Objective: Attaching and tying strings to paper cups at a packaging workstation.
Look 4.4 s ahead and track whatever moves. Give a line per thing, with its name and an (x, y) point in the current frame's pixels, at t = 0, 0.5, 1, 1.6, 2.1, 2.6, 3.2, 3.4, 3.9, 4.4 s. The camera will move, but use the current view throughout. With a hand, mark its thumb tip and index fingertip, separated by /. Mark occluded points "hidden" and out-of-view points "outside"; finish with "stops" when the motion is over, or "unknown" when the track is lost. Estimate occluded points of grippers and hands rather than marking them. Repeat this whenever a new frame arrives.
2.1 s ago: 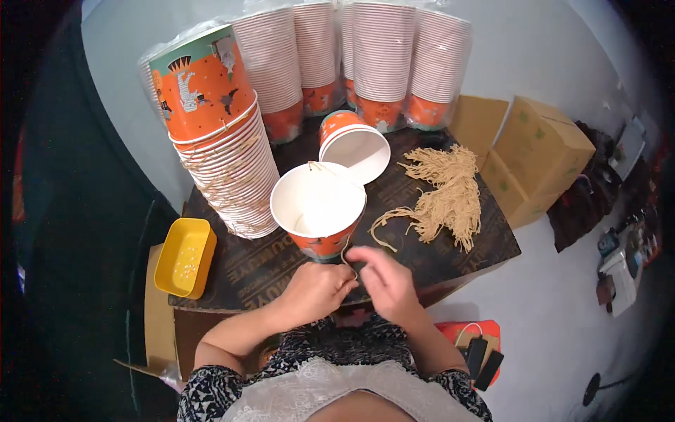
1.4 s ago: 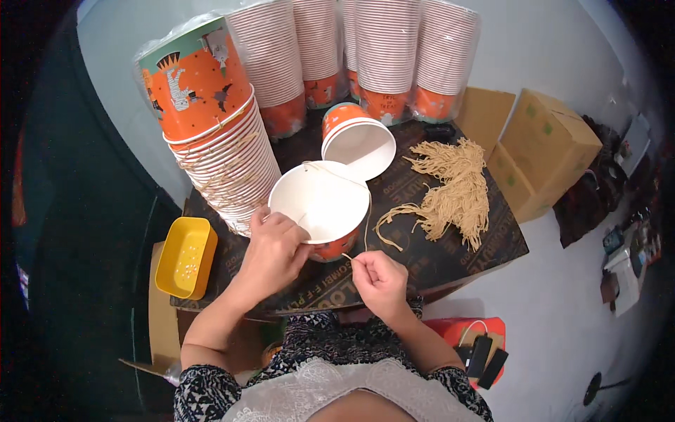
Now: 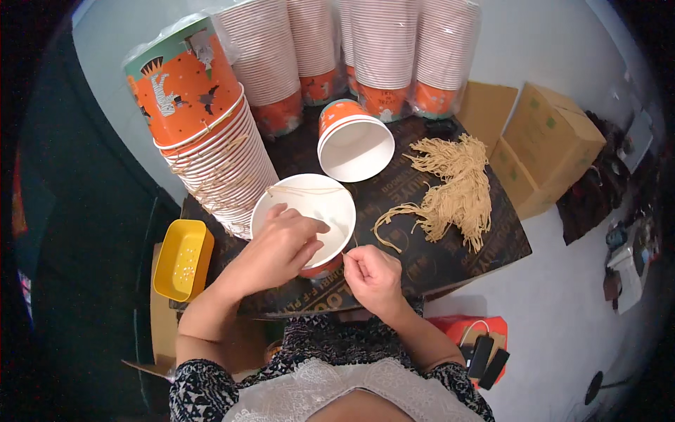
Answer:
tan string: (335, 192) (338, 192) (349, 208) (346, 220) (347, 210) (333, 200) (354, 236) (351, 234) (333, 216) (329, 216)
left hand: (317, 246)/(322, 234) (330, 252)/(336, 248) (329, 245)/(326, 250) (341, 242)/(339, 245) (342, 240)/(346, 236) (352, 240)/(350, 241) (352, 240)/(346, 238) (349, 243)/(344, 239) (348, 245)/(346, 238) (346, 240)/(335, 240)
right hand: (346, 260)/(352, 260) (343, 257)/(348, 253) (354, 256)/(356, 251) (372, 239)/(362, 226) (368, 235)/(357, 215) (350, 227)/(341, 209) (363, 240)/(365, 236) (358, 247)/(359, 242) (358, 238)/(354, 232) (357, 247)/(360, 241)

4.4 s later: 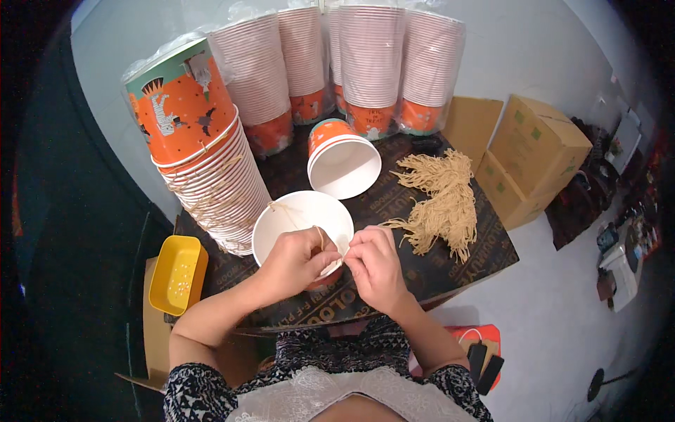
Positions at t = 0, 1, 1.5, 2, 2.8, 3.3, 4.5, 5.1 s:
orange printed paper cup: (303, 236) (297, 240) (301, 241) (307, 243) (312, 237) (310, 235) (299, 236) (57, 167)
tan string: (321, 232) (312, 227) (321, 230) (330, 232) (333, 226) (332, 223) (302, 297) hidden
left hand: (337, 255)/(327, 255) (327, 255)/(329, 252) (316, 266)/(322, 251) (319, 283)/(318, 278) (326, 275)/(325, 270) (334, 280)/(328, 272) (254, 251)/(253, 257) (91, 130)/(88, 114)
right hand: (347, 262)/(350, 256) (330, 267)/(332, 260) (331, 270)/(332, 265) (339, 271)/(345, 271) (336, 279)/(339, 276) (338, 271)/(341, 272) (318, 305)/(319, 300) (373, 263)/(368, 263)

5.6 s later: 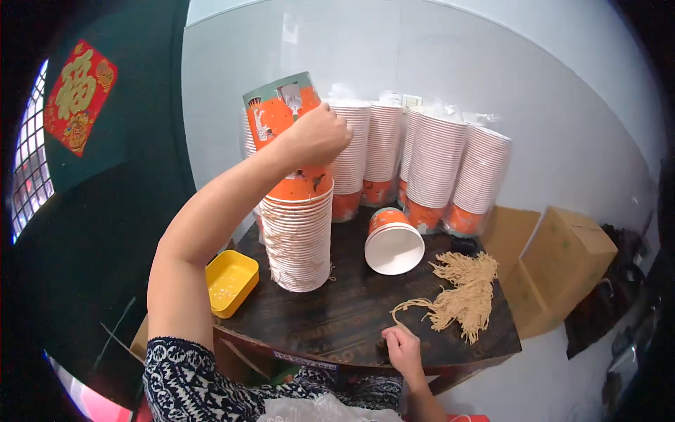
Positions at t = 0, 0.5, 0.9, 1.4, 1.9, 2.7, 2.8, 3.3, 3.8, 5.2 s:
orange printed paper cup: (285, 116) (299, 156) stops
orange printed paper cup: (394, 247) (394, 247) (394, 247) (397, 252) (396, 248) (363, 282) (354, 279) (355, 279) (358, 279) (352, 288)
short stack of orange paper cups: (388, 218) (388, 218) (388, 218) (386, 215) (375, 206) stops
left hand: (332, 139)/(331, 134) (311, 142)/(299, 124) (361, 239)/(359, 231) (369, 258)/(364, 259) (369, 265)/(366, 250) (364, 277)/(373, 250) (364, 283)/(375, 260) (365, 290)/(371, 269) (366, 301)/(366, 291) (208, 270)/(206, 267)
right hand: (390, 333)/(387, 333) (393, 331)/(388, 334) (423, 289)/(425, 285) (421, 259)/(425, 259) (417, 270)/(417, 265) (384, 307)/(379, 317) (385, 314)/(386, 325) (379, 309)/(376, 303) (373, 308)/(371, 300) (357, 327)/(358, 315)

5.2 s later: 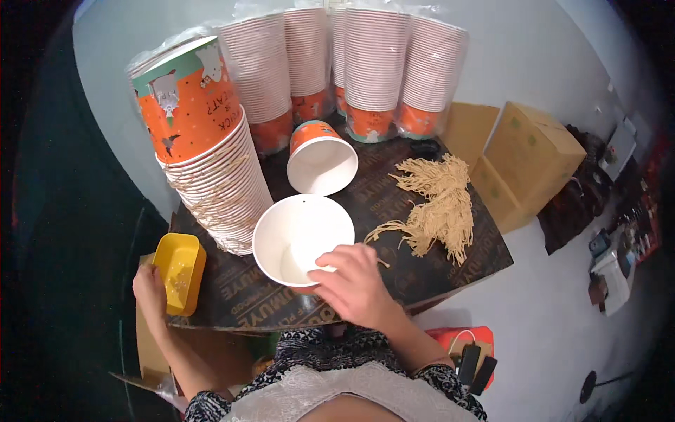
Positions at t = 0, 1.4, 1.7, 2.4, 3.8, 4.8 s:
orange printed paper cup: (304, 243) (294, 231) (300, 229) (300, 229) (298, 229) (291, 231)
tan string: hidden (387, 249) (393, 254) (384, 275) (389, 268) (352, 260)
left hand: (154, 269)/(152, 266) (294, 280)/(295, 263) (323, 287)/(321, 270) (304, 284)/(299, 291) (314, 257)/(332, 243) (331, 255)/(328, 255)
right hand: (325, 286)/(322, 274) (347, 270)/(345, 265) (351, 278)/(351, 259) (334, 293)/(336, 293) (331, 261)/(334, 265) (360, 270)/(356, 268)

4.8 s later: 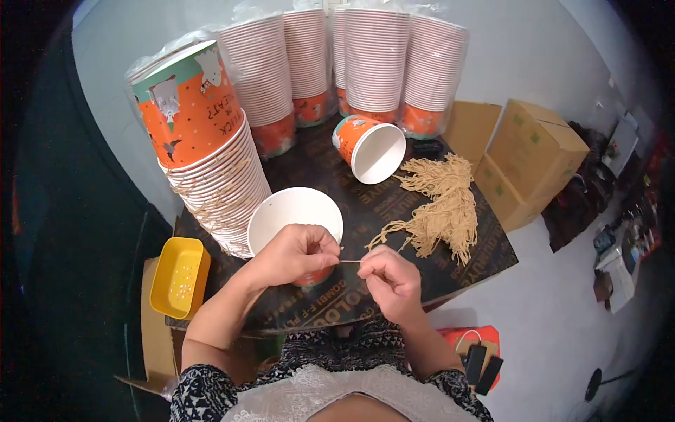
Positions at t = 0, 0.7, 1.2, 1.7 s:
tan string: (356, 262) (347, 243) (342, 244) (341, 247)
right hand: (364, 272)/(361, 270) (347, 252)/(350, 243) (349, 250)/(346, 239) (348, 244)/(337, 225)

